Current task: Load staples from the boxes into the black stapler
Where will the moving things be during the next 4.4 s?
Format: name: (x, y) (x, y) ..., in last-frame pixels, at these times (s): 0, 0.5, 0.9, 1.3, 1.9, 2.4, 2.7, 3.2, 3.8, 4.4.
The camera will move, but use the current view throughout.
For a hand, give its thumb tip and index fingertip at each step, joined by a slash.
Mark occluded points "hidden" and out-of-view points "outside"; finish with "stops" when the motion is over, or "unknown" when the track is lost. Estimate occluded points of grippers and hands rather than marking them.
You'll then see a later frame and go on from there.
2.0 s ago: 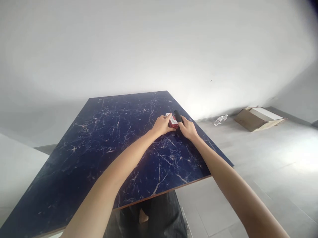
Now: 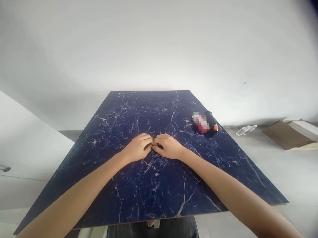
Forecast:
black stapler: (212, 122) (212, 122) (210, 120) (208, 118) (145, 124) (120, 125) (119, 126) (118, 126) (115, 128) (118, 126)
red and white staple box: (203, 124) (203, 124) (203, 124) (203, 124) (137, 127) (111, 124) (110, 129) stops
small white printed box: (197, 117) (197, 117) (197, 117) (197, 117) (138, 119) (115, 117) (114, 120) stops
left hand: (151, 145)/(153, 148) (151, 144)/(154, 147) (145, 140)/(149, 138) (129, 131)/(131, 129) (127, 130)/(129, 127) (108, 131)/(108, 123) (110, 136)/(111, 122) (111, 130)/(110, 124) (115, 137)/(114, 125) (115, 135)/(114, 123)
right hand: (154, 147)/(158, 148) (154, 146)/(157, 147) (195, 117)/(193, 114) (209, 117)/(205, 121) (144, 121)/(146, 124) (128, 117)/(126, 114) (128, 121)/(121, 116) (126, 123)/(122, 122) (129, 123)/(124, 123) (130, 121)/(124, 119)

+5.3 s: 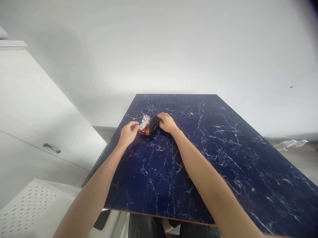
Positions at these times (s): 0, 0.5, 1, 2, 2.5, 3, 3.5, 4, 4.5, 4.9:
red and white staple box: (144, 124) (138, 121) (144, 120) (137, 119) (139, 119) (138, 117) (141, 116) (144, 118) (143, 123) (143, 125)
left hand: (139, 125)/(140, 124) (136, 121)/(136, 121) (139, 124)/(139, 118) (135, 120)/(133, 119) (136, 120)/(134, 119) (135, 119)/(133, 118) (139, 121)/(137, 117) (144, 126)/(140, 114) (146, 129)/(140, 115) (141, 130)/(144, 121)
right hand: (162, 122)/(155, 119) (161, 119)/(157, 118) (169, 113)/(166, 111) (149, 113)/(148, 113) (150, 113)/(149, 112) (144, 111)/(145, 111) (145, 113)/(142, 112) (145, 114)/(144, 112) (146, 115)/(144, 113) (162, 113)/(160, 115)

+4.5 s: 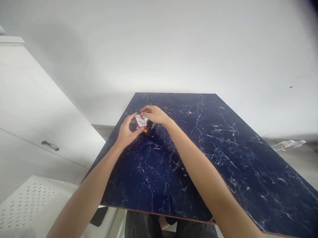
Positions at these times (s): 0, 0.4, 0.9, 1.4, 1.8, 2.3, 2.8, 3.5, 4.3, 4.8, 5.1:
black stapler: (150, 128) (150, 128) (151, 124) (150, 125) (149, 124) (150, 123) (149, 124) (150, 124) (149, 124) (154, 119) (156, 116)
red and white staple box: (141, 121) (141, 124) (142, 125) (142, 125) (140, 125) (142, 123) (142, 125) (135, 124) (141, 125) (142, 126) (148, 128)
left hand: (143, 127)/(137, 113) (139, 128)/(142, 120) (145, 136)/(143, 117) (147, 136)/(144, 118) (142, 131)/(141, 119) (139, 129)/(139, 119) (142, 132)/(142, 119) (137, 127)/(136, 123) (141, 128)/(143, 124) (142, 129)/(142, 126) (146, 131)/(147, 128)
right hand: (143, 113)/(141, 112) (160, 111)/(159, 114) (160, 119)/(156, 115) (158, 122)/(151, 117) (156, 123)/(152, 117) (155, 122)/(152, 119) (154, 122)/(150, 118) (155, 123)/(150, 118) (153, 125)/(150, 117) unknown

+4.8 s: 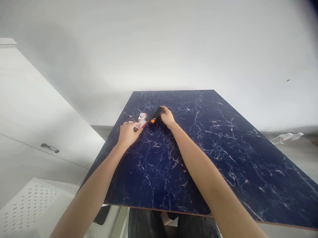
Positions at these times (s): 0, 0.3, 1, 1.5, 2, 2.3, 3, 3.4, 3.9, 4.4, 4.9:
black stapler: (152, 118) (155, 115) (152, 116) (152, 116) (152, 116) (152, 116) (152, 116) (152, 116) (153, 118) (181, 139) (183, 138)
red and white staple box: (141, 125) (147, 127) (153, 132) (153, 132) (153, 132) (153, 132) (153, 132) (153, 132) (153, 132) (180, 155) (181, 154)
red and white staple box: hidden hidden (140, 126) (137, 125) (140, 128) (140, 128) (140, 128) (139, 127) (142, 128) (167, 157) (168, 154)
small white printed box: (143, 117) (143, 117) (143, 117) (143, 117) (143, 117) (143, 117) (143, 117) (143, 117) (145, 116) (170, 134) (170, 131)
left hand: (141, 128)/(141, 125) (145, 129)/(146, 127) (139, 130)/(140, 124) (138, 129)/(136, 124) (141, 129)/(137, 129) (143, 132)/(141, 125) (137, 126)/(138, 121) (137, 125)/(137, 120) (143, 119)/(145, 116) (168, 137)/(169, 131) (168, 145)/(169, 139)

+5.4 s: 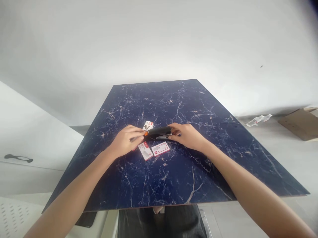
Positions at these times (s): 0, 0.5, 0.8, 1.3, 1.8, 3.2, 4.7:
red and white staple box: (146, 151) (146, 151) (146, 151) (145, 151) (153, 146) (151, 138) (153, 138)
left hand: (143, 137)/(146, 136) (137, 139)/(143, 135) (136, 142)/(141, 139) (142, 155)/(147, 148) (146, 148)/(154, 140) (143, 137)/(145, 135) (144, 139)/(146, 138)
right hand: (172, 137)/(167, 129) (171, 145)/(174, 146) (160, 151)/(156, 143) (161, 146)/(158, 144) (157, 154)/(155, 141) (172, 136)/(163, 139) (173, 135)/(172, 138)

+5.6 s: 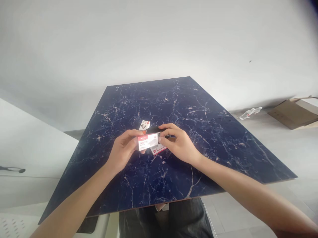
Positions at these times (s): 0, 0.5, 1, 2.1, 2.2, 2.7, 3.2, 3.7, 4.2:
red and white staple box: (148, 141) (144, 135) (147, 134) (152, 142) (152, 138) (154, 149) (144, 141) (141, 141) (146, 146)
strip of staples: hidden hidden hidden hidden hidden hidden (171, 123) (176, 119) (179, 123)
left hand: (140, 138)/(143, 136) (138, 133)/(139, 131) (137, 135)/(141, 130) (140, 144)/(145, 136) (141, 143)/(145, 135) (150, 160)/(154, 138) (139, 143)/(143, 130) (141, 146)/(144, 129) (147, 157)/(149, 134)
right hand: (159, 138)/(160, 141) (170, 126)/(172, 131) (169, 125)/(169, 130) (164, 136)/(163, 137) (164, 132)/(161, 134) (160, 136)/(155, 139) (171, 125)/(169, 122) (175, 120)/(176, 118) (181, 121)/(178, 120)

